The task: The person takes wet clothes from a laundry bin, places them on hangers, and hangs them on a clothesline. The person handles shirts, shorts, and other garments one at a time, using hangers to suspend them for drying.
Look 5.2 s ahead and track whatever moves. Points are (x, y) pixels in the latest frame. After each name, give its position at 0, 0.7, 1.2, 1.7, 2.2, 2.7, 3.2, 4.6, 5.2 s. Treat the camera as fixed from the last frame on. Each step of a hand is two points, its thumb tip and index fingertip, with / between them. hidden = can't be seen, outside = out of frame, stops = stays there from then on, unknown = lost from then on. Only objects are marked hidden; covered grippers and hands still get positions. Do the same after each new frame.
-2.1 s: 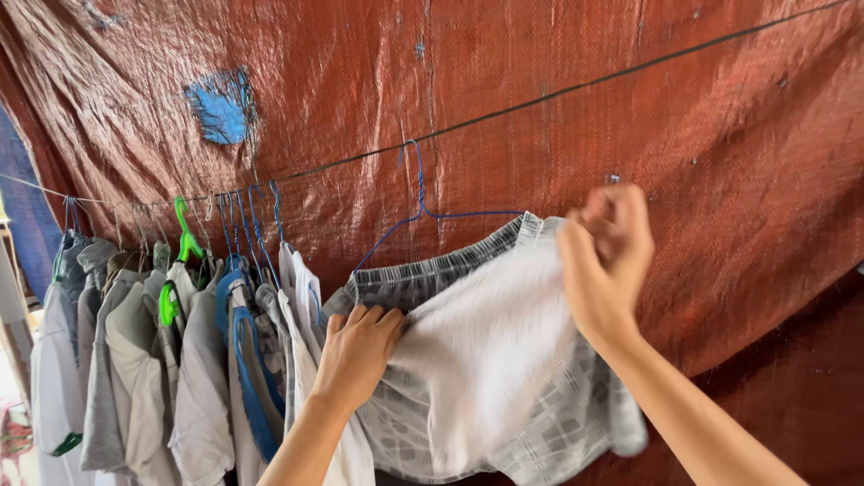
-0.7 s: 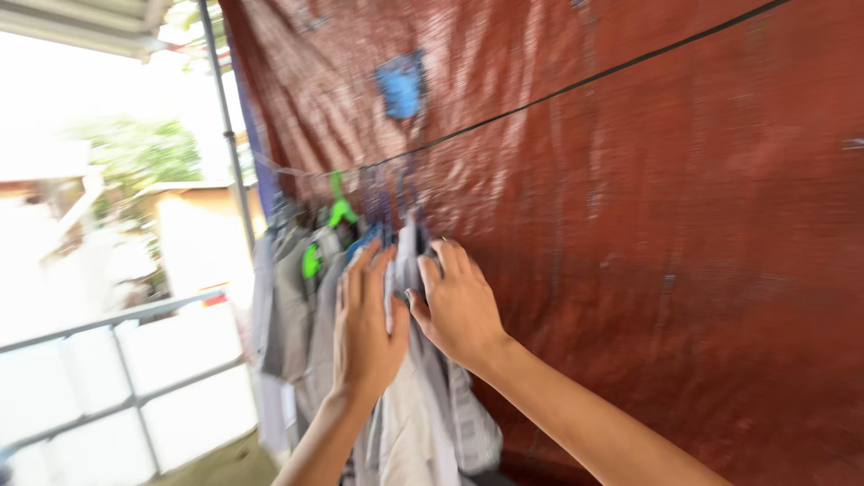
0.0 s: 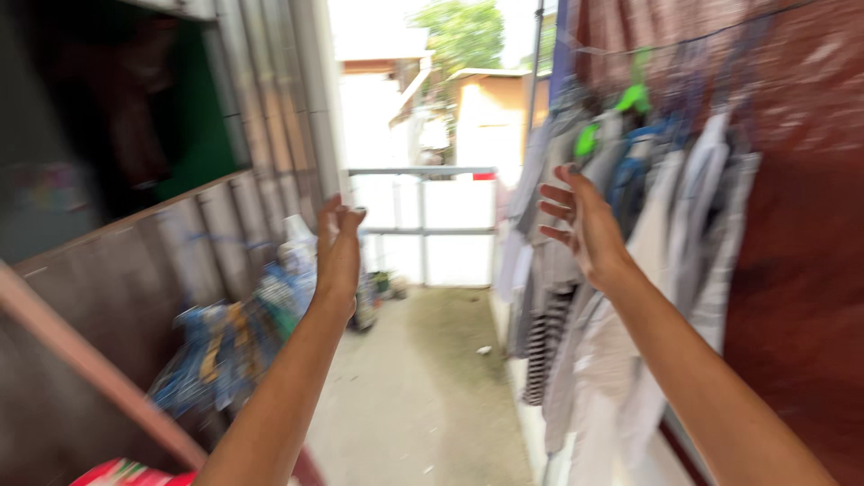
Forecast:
left hand: (360, 214)/(343, 196) outside outside unknown
right hand: (570, 173)/(555, 172) (192, 406)/(200, 395) outside outside outside outside outside unknown

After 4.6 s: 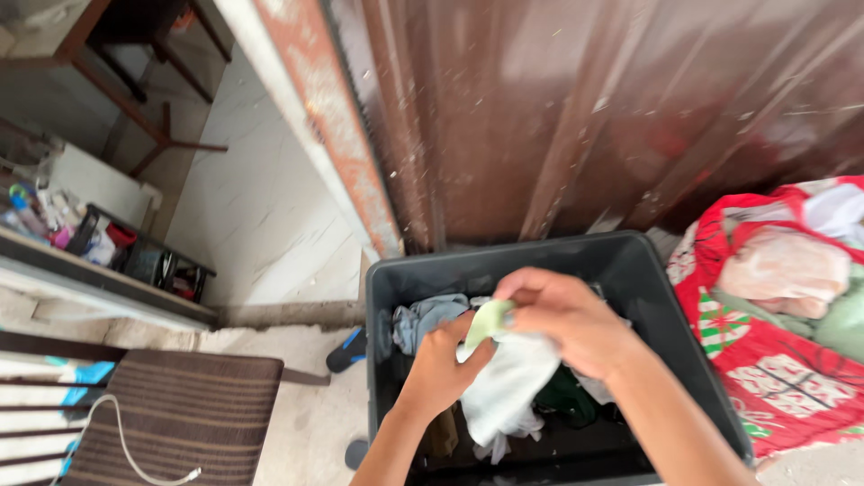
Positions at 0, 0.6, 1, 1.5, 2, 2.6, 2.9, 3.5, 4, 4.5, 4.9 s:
pale green underwear: (504, 371) (536, 317) (547, 327) (723, 333) outside outside outside outside outside outside outside
left hand: (483, 348)/(479, 325) (511, 293)/(499, 299) (506, 315)/(490, 282) outside outside outside outside outside outside outside outside
right hand: (517, 320)/(505, 301) (670, 330)/(671, 299) (780, 353)/(755, 324) outside unknown

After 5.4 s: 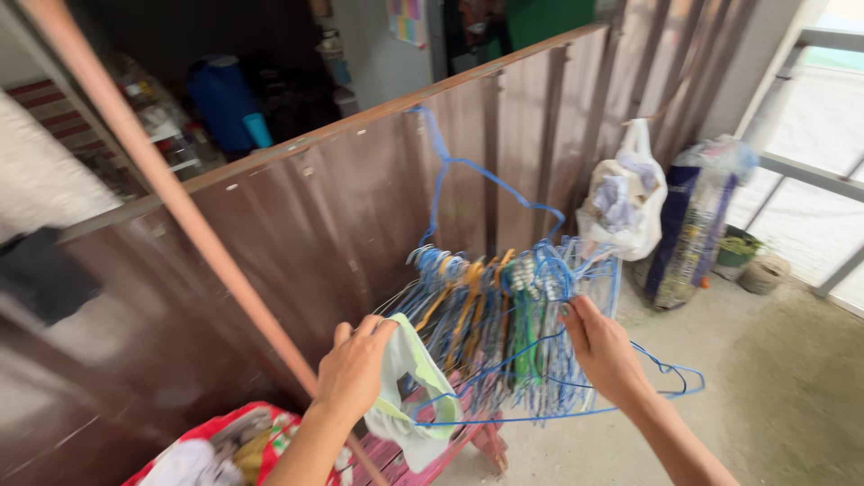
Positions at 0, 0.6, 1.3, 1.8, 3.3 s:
pale green underwear: (412, 394) outside outside outside outside
bright blue wire hanger: (556, 371) outside outside outside outside
left hand: (366, 362)/(394, 326) outside unknown
right hand: (567, 314)/(572, 317) outside outside outside outside

